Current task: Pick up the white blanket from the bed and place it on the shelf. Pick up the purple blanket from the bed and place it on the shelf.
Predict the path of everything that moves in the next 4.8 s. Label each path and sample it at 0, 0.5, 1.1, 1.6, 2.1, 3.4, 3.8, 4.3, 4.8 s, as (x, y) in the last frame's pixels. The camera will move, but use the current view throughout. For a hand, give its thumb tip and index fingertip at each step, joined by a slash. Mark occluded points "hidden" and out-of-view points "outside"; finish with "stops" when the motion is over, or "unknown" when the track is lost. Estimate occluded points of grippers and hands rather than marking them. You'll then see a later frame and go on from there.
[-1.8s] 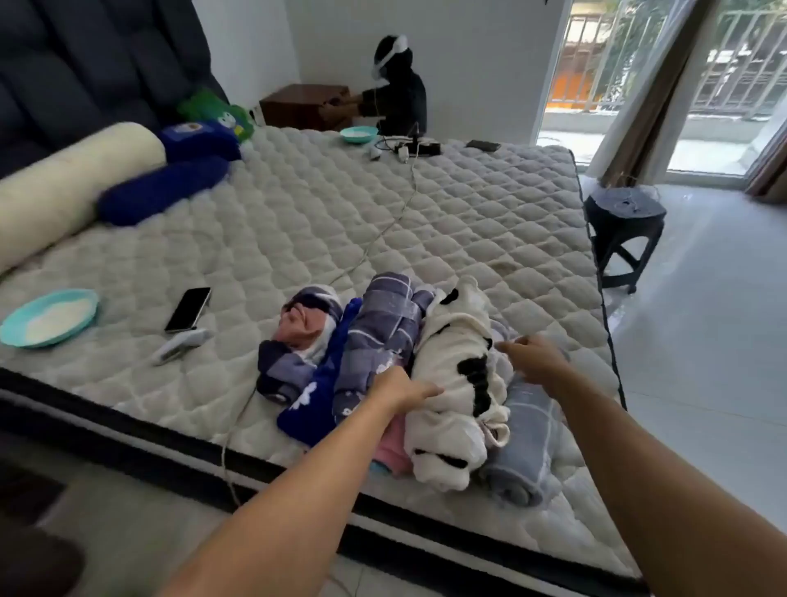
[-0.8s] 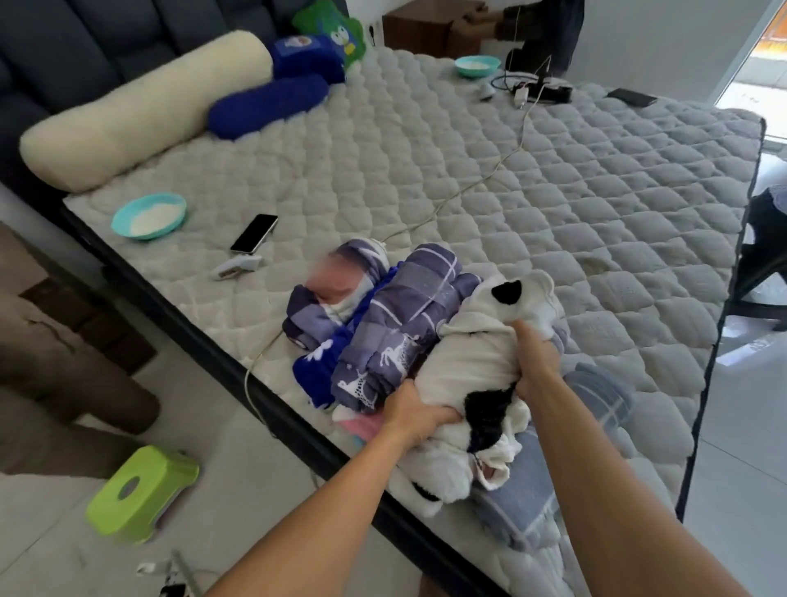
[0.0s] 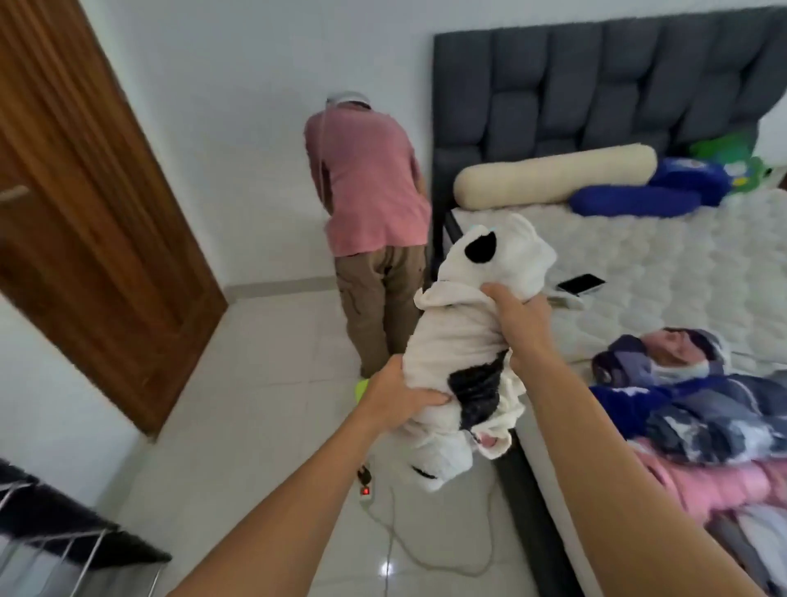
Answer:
white blanket with black patches: (467, 350) (77, 384) outside outside outside outside stops
left hand: (452, 399)/(432, 367) (90, 431)/(41, 422) outside outside outside outside (242, 289)/(238, 296) (639, 390)/(624, 390) (696, 387)/(678, 380)
right hand: (486, 284)/(497, 276) (34, 319)/(68, 297) outside outside outside outside (278, 295)/(293, 278) (693, 446)/(725, 445) (752, 460)/(770, 475)

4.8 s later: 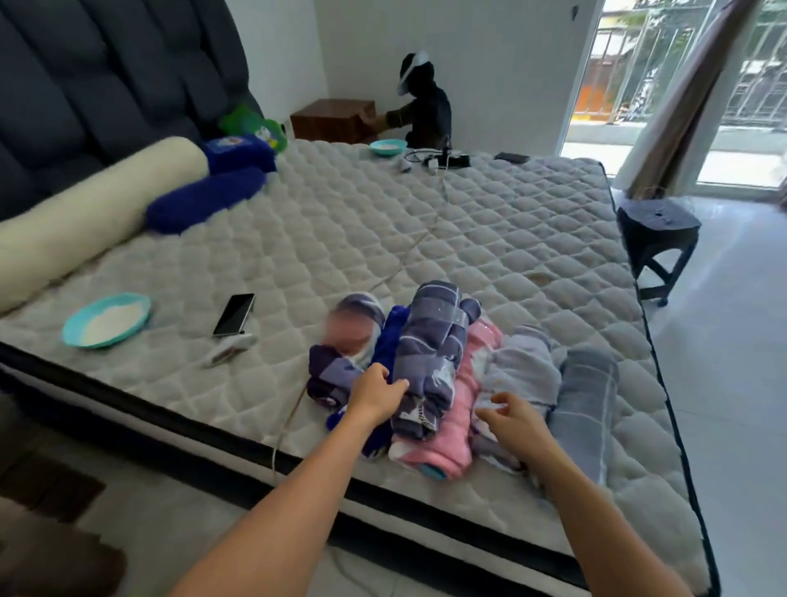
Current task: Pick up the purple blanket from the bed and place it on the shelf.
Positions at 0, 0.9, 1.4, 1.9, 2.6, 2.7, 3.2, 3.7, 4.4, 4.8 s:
purple patterned blanket: (433, 354) (434, 346) (286, 360) hidden hidden hidden hidden hidden hidden hidden
left hand: (407, 379)/(391, 380) (426, 345)/(414, 350) (271, 371)/(242, 372) unknown
right hand: (477, 409)/(487, 402) (438, 338)/(440, 346) (290, 345)/(294, 348) unknown

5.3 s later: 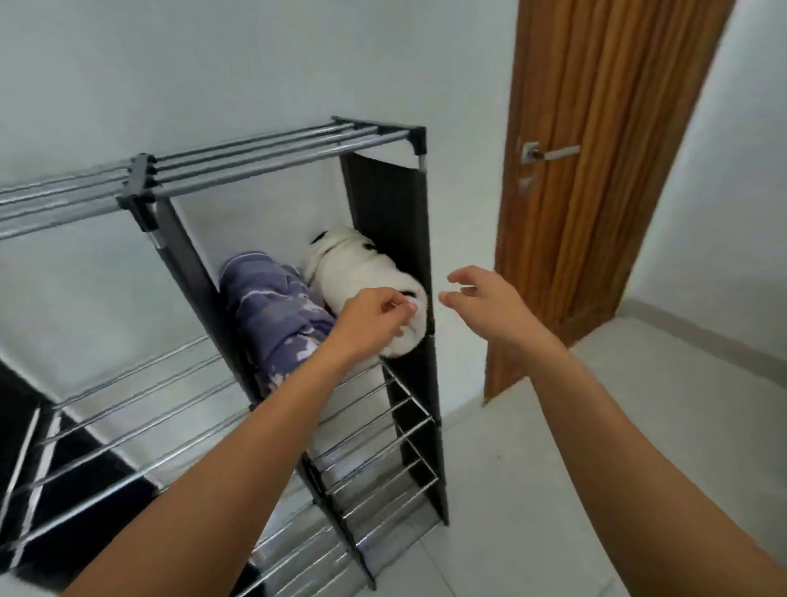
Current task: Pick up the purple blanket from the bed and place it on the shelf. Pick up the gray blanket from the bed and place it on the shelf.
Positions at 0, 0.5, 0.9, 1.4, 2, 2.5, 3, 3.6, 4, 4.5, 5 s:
gray blanket with white lines: hidden hidden hidden hidden hidden hidden hidden outside (139, 509) (180, 389) (196, 391)

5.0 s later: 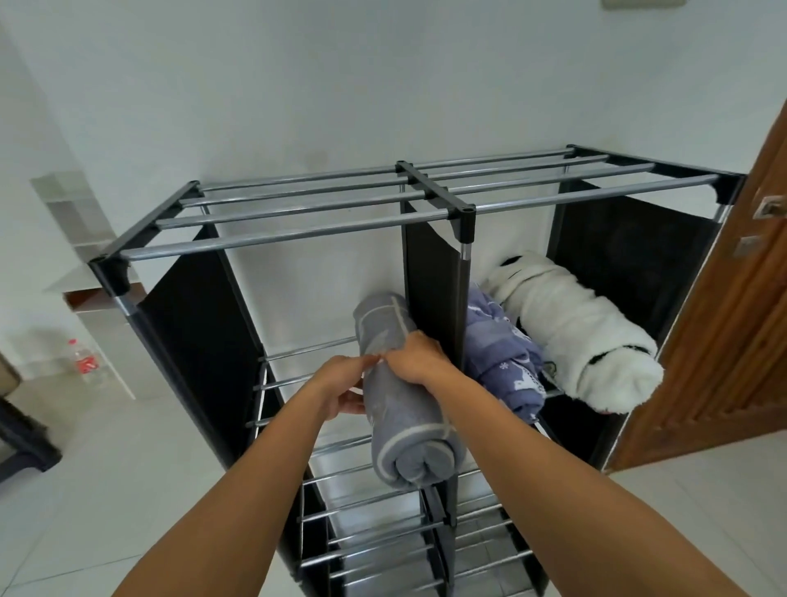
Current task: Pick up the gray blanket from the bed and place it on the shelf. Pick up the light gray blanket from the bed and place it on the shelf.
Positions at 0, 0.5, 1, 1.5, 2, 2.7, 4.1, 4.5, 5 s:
gray blanket with white lines: (403, 391) (398, 375) (395, 368) stops
left hand: (380, 358)/(379, 373) (377, 352)/(381, 355) (437, 324)/(436, 323) unknown
right hand: (387, 345)/(406, 346) (391, 343)/(411, 329) (513, 402)/(501, 394) unknown

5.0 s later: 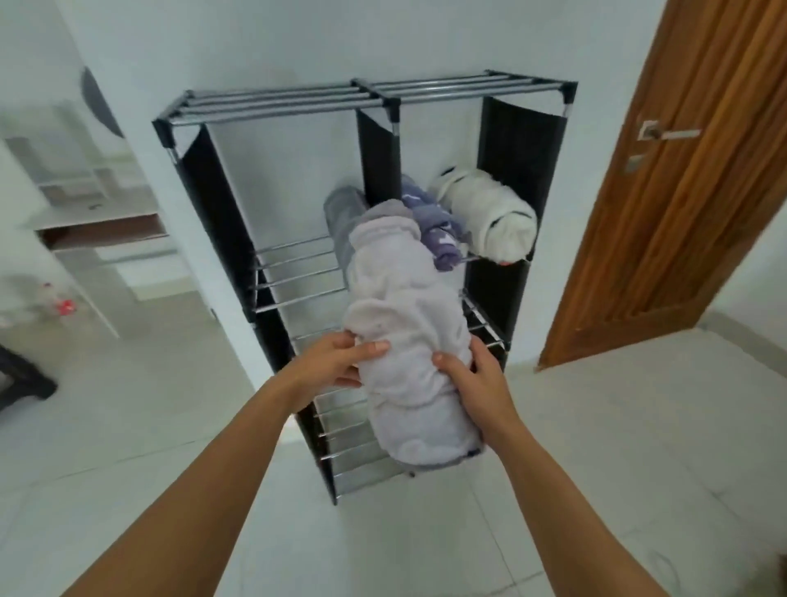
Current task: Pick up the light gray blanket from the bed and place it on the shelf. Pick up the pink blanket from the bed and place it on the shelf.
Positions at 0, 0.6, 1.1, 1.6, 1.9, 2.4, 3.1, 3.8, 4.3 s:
light gray blanket: (407, 338) (300, 263) (299, 253) (297, 256) (308, 271) stops
left hand: (396, 351)/(390, 345) (280, 230)/(278, 236) (280, 218)/(269, 221) (281, 242)/(270, 233) (333, 247)/(332, 240) (625, 477)/(619, 465) unknown
right hand: (432, 355)/(441, 331) (297, 228)/(315, 220) (291, 220)/(307, 222) (297, 234)/(317, 219) (362, 246)/(361, 236) (680, 516)/(684, 498) unknown

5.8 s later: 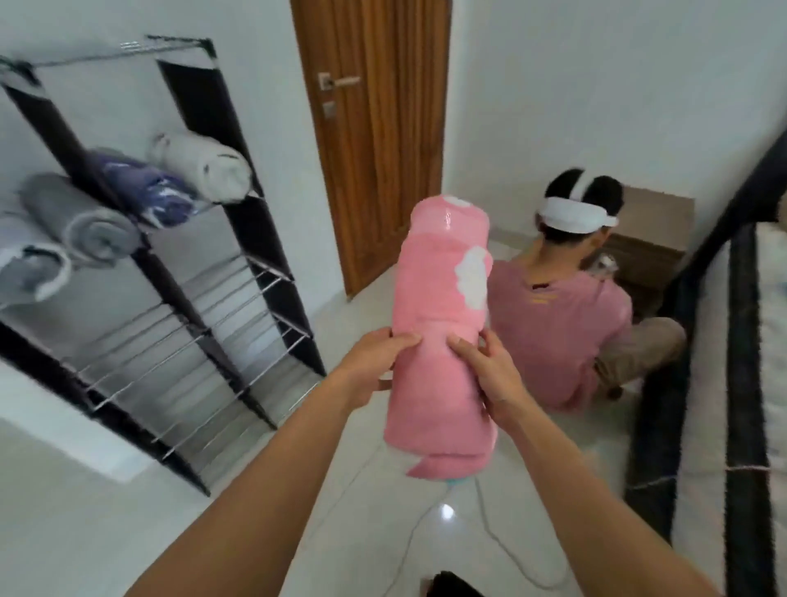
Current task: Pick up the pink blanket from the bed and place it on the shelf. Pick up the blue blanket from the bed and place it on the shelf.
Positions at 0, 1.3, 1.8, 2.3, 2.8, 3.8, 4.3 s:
pink blanket: (443, 335) (250, 257) (256, 264) (249, 246) (239, 239) hidden hidden
left hand: (420, 334)/(417, 335) (245, 274)/(243, 264) (244, 273)/(235, 265) (242, 257)/(244, 257) (305, 280)/(301, 278) outside outside
right hand: (445, 337)/(454, 325) (246, 258)/(262, 242) (248, 258)/(254, 261) (257, 248)/(258, 246) (336, 275)/(338, 264) outside outside

